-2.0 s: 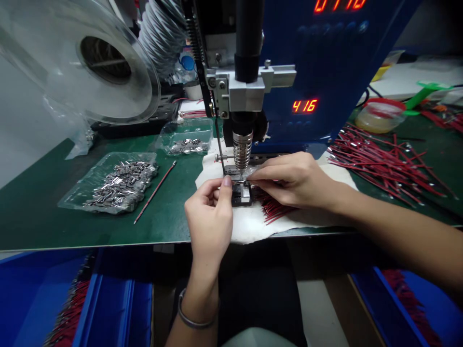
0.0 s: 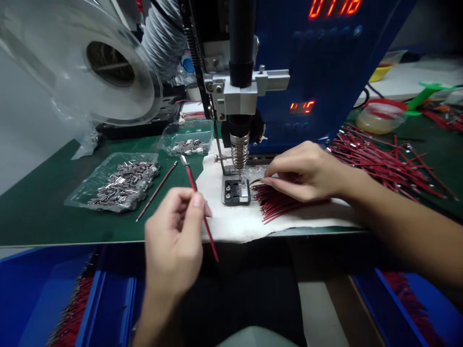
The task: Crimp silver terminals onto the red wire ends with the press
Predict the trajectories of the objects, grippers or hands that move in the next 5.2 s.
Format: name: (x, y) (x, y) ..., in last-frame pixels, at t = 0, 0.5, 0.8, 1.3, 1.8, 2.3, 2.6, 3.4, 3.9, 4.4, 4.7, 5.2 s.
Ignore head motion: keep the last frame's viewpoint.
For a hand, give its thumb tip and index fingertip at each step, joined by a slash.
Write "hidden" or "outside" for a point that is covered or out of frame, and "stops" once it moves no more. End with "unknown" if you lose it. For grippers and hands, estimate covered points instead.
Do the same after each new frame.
red wire with silver terminal: (200, 207) (168, 188) (163, 200) stops
small silver terminal: hidden hidden hidden hidden hidden hidden (138, 182) (175, 170) (229, 175) (234, 177) (236, 179) (237, 180)
left hand: (204, 195)/(205, 208) (177, 188)/(169, 196) (174, 181)/(164, 187) (170, 179)/(159, 196) (146, 170)/(136, 175) (142, 182)/(130, 185) (145, 181)/(134, 183) (174, 175)/(176, 174) (227, 174)/(227, 169) (234, 180)/(233, 173) (235, 180)/(233, 175) (237, 179)/(231, 180)
right hand: (270, 183)/(270, 187) (273, 185)/(264, 187) (273, 185)/(264, 187) (272, 184)/(268, 188) (273, 183)/(267, 187) (275, 183)/(270, 186) (274, 185)/(269, 187) (255, 182)/(251, 182) (256, 186)/(251, 185) (257, 185)/(248, 183) stops

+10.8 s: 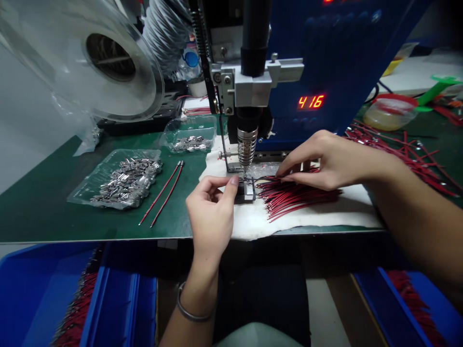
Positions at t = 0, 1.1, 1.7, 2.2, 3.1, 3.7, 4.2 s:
red wire: (304, 172) (306, 171) (288, 177) (279, 177) stops
right hand: (291, 178)/(277, 180) (287, 180)/(280, 184) (272, 183)/(264, 185) (262, 180)/(254, 182) stops

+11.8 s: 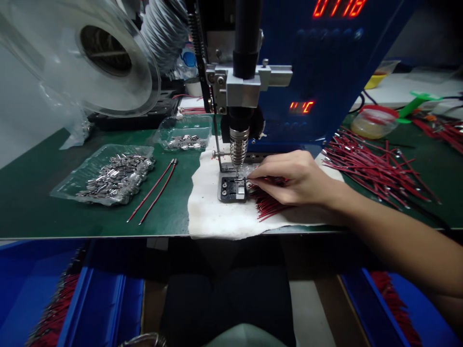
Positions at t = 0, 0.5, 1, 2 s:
red wire: (274, 180) (274, 180) (283, 183) (171, 189)
small silver terminal: (239, 180) (239, 180) (241, 181) (180, 164)
right hand: (256, 183)/(251, 183) (256, 183)/(251, 183) (261, 189)/(256, 188) (264, 170)/(275, 173)

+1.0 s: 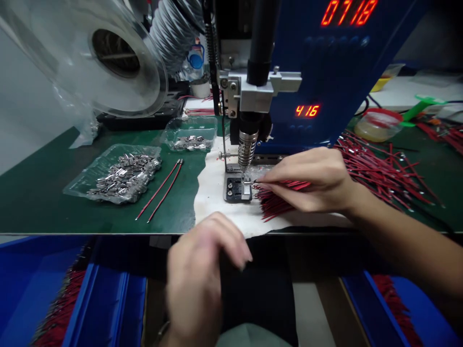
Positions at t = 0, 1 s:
red wire: (289, 184) (178, 188)
small silver terminal: (247, 181) (187, 164)
left hand: (242, 224)/(253, 232) (183, 182)/(171, 194)
right hand: (267, 189)/(262, 188) (269, 171)/(280, 174)

